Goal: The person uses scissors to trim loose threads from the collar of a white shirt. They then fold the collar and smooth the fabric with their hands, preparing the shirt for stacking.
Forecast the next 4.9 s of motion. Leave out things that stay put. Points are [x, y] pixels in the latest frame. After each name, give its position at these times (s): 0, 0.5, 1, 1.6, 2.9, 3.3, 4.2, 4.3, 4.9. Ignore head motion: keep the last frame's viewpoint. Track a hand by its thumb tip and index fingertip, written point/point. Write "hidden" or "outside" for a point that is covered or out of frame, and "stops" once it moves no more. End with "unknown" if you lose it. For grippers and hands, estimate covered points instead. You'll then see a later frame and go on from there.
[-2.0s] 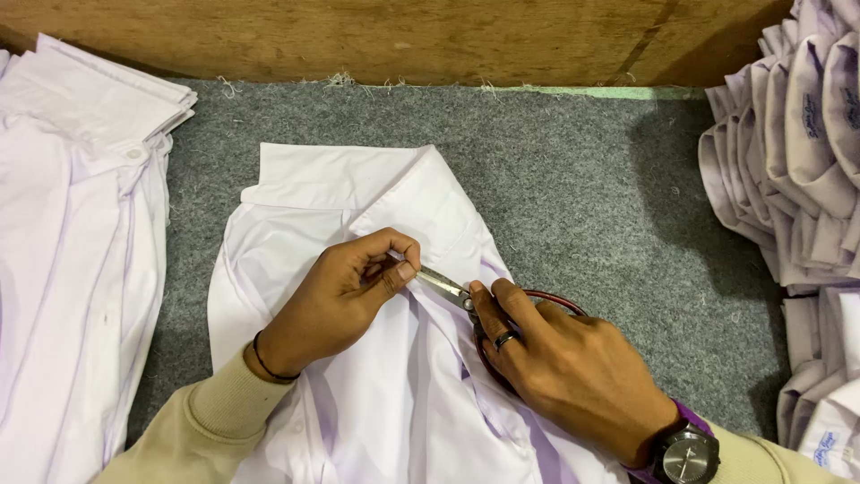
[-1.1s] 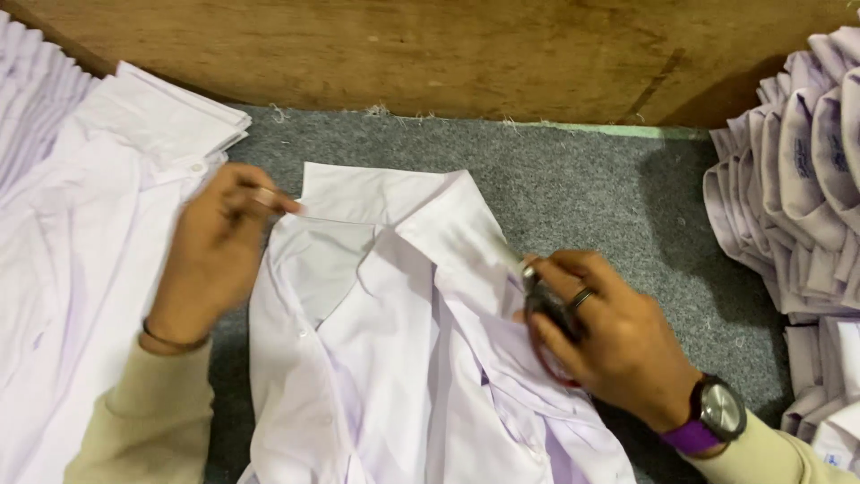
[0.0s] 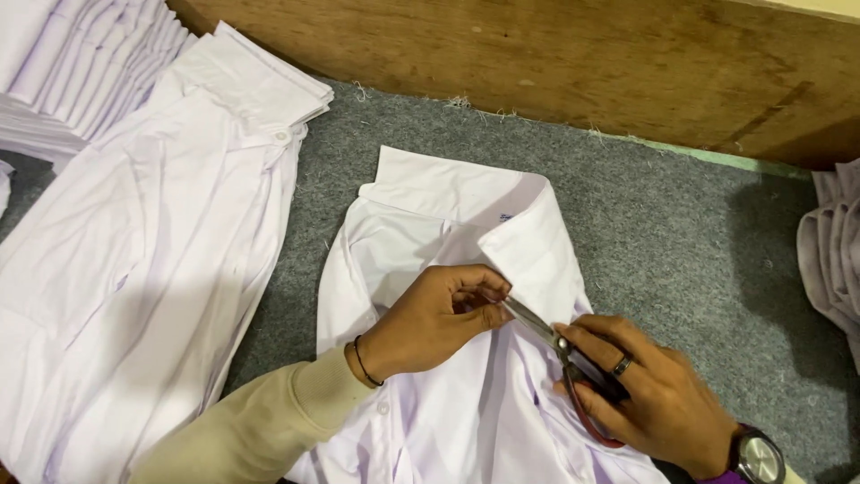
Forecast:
scissors with dark red handles: [572, 360] [575, 364] [574, 368] [583, 371] [587, 376] [590, 383] [591, 405] [589, 407] [589, 432]
left hand: [511, 315]/[513, 303] [503, 310]/[501, 309] [493, 310]/[501, 312] [495, 312]/[500, 321] [496, 344]/[490, 333] [494, 329]/[496, 312] [500, 331]/[494, 317] [501, 331]/[496, 315] [493, 294]/[492, 302]
right hand: [570, 389]/[566, 329] [568, 390]/[566, 330] [572, 391]/[569, 335] [578, 392]/[573, 338] [579, 394]/[575, 348] [589, 403]/[573, 347] [597, 395]/[557, 413] [583, 400]/[544, 405] [582, 458]/[560, 406]

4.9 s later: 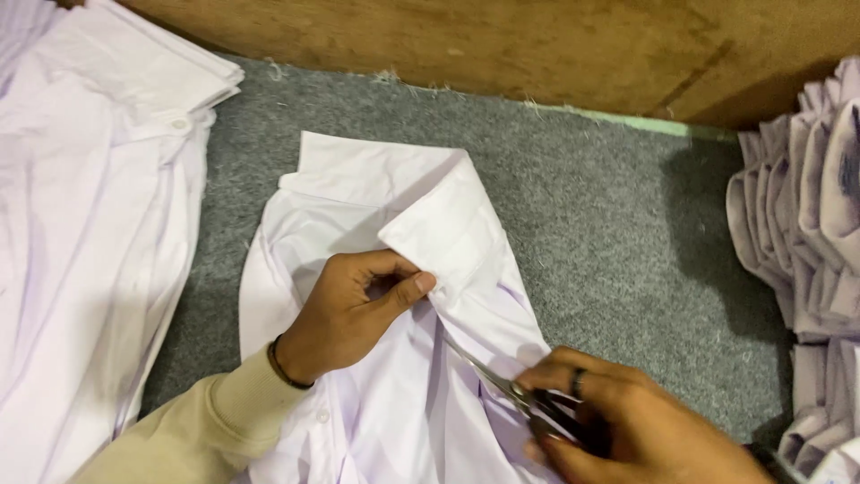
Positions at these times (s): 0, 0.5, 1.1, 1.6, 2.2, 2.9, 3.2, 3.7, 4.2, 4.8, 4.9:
white collared shirt: [403, 347] [401, 346] [381, 353] [399, 342] [408, 344] [427, 323] [427, 319] [423, 322] [425, 324] [432, 323] [432, 325]
scissors with dark red handles: [540, 410] [602, 274] [610, 257] [612, 246] [618, 286] stops
left hand: [431, 281]/[432, 289] [425, 279]/[399, 310] [241, 220]/[282, 235] [296, 199]/[282, 179] [229, 144]/[219, 141] [339, 188]/[348, 144] [415, 220]/[407, 163] [333, 154]/[296, 101] [403, 210]/[405, 163] stops
right hand: [533, 441]/[509, 390] [587, 293]/[595, 255] [595, 283]/[608, 236] [598, 286]/[611, 234] [536, 189]/[549, 194] [542, 158]/[537, 159] [550, 162]/[540, 164] [554, 158]/[542, 161] [534, 168]/[541, 142] [557, 144]/[584, 108] [552, 141]/[569, 108]

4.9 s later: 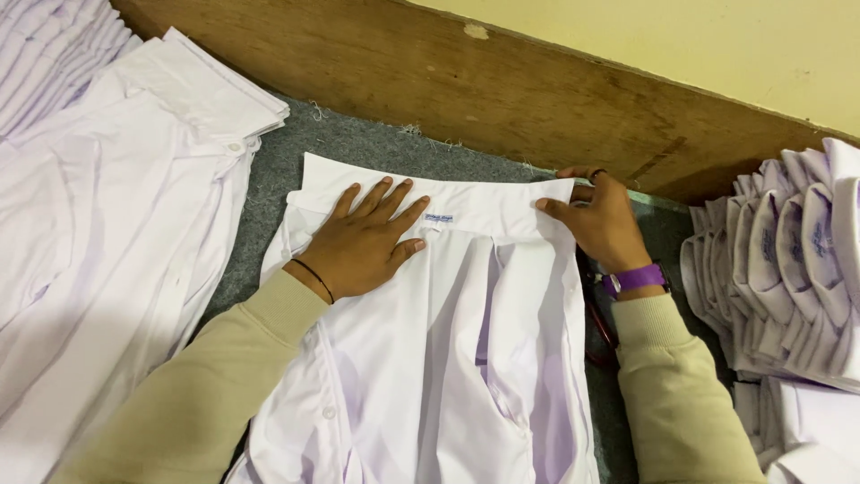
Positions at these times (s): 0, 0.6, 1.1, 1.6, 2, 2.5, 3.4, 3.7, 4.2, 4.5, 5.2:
left hand: [420, 241]/[423, 204] [388, 208]/[394, 171] [349, 177]/[339, 130] [525, 259]/[528, 253] [497, 144]/[519, 83] [325, 204]/[312, 183] [312, 204]/[338, 179] [321, 195]/[331, 180] [313, 189]/[320, 170] [303, 185]/[301, 162] [295, 216]/[303, 201]
right hand: [546, 202]/[559, 177] [558, 198]/[565, 192] [587, 180]/[588, 180] [550, 228]/[558, 218] [556, 213]/[568, 226] [558, 214]/[582, 152] [565, 232]/[560, 204] [567, 227]/[560, 209] [581, 219]/[579, 200] [573, 230]/[579, 210] [579, 235]/[591, 234]

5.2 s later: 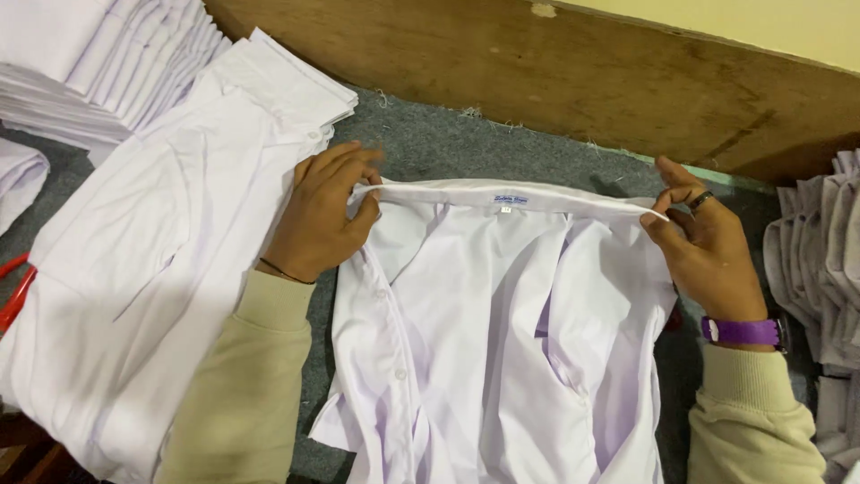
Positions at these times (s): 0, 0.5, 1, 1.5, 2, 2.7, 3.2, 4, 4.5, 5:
white collared shirt: [494, 336] [499, 337] [485, 346] [486, 345] [486, 348] [484, 353] [487, 351] [493, 343] [492, 341] [497, 336]
left hand: [368, 200]/[375, 186] [437, 222]/[454, 195] [466, 262]/[476, 228] [468, 265]/[488, 234] [473, 255]/[480, 240] [461, 251]/[457, 257] [423, 231]/[428, 232] [382, 201]/[384, 183] [375, 195]/[374, 184] [371, 183]/[373, 183]
right hand: [646, 219]/[660, 218] [572, 249]/[578, 213] [525, 285]/[534, 272] [517, 276]/[515, 246] [509, 262]/[509, 244] [512, 260]/[513, 262] [539, 248]/[544, 244] [619, 237]/[615, 230] [634, 229]/[635, 228] [654, 208]/[648, 228]

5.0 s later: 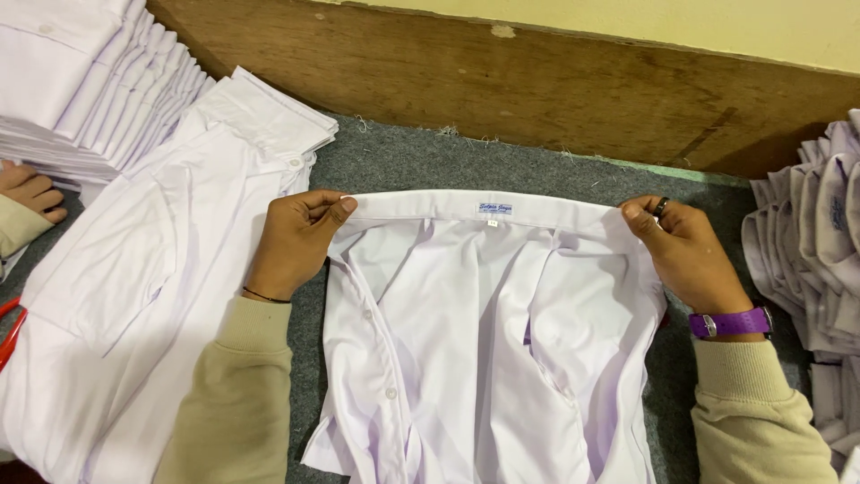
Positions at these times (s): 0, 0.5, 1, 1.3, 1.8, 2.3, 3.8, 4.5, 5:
left hand: [352, 203]/[355, 203] [354, 201]/[353, 194] [408, 236]/[403, 218] [464, 268]/[462, 247] [451, 253]/[457, 259] [376, 226]/[379, 225] [371, 217]/[370, 203] [392, 243]/[388, 206] [436, 286]/[448, 247]
right hand: [628, 207]/[625, 228] [625, 213]/[629, 217] [585, 259]/[582, 221] [503, 268]/[502, 245] [504, 264]/[502, 263] [523, 249]/[525, 250] [610, 226]/[609, 213] [588, 266]/[585, 238] [504, 288]/[512, 276]

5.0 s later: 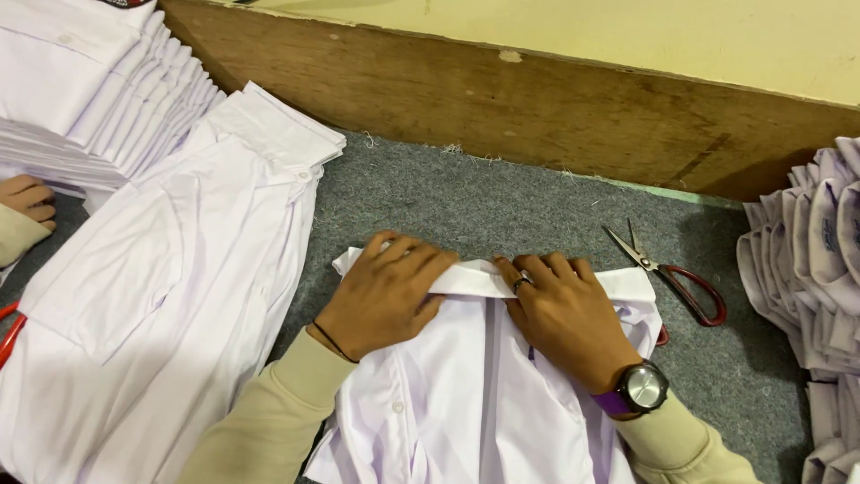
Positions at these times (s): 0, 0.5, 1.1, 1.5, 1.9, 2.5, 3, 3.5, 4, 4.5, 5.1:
left hand: [441, 300]/[454, 261] [452, 298]/[472, 268] [466, 305]/[472, 279] [456, 304]/[474, 279] [445, 303]/[474, 277] [443, 300]/[474, 278] [442, 297]/[474, 277] [439, 299]/[472, 275] [441, 300]/[469, 275] [402, 262]/[399, 205] [378, 218]/[377, 206]
right hand: [508, 303]/[516, 291] [509, 298]/[511, 287] [503, 306]/[501, 296] [506, 302]/[504, 298] [507, 307]/[503, 298] [507, 305]/[506, 300] [508, 305]/[508, 303] [508, 302]/[506, 300] [509, 303]/[508, 300] [556, 279]/[564, 231] [612, 230]/[632, 237]

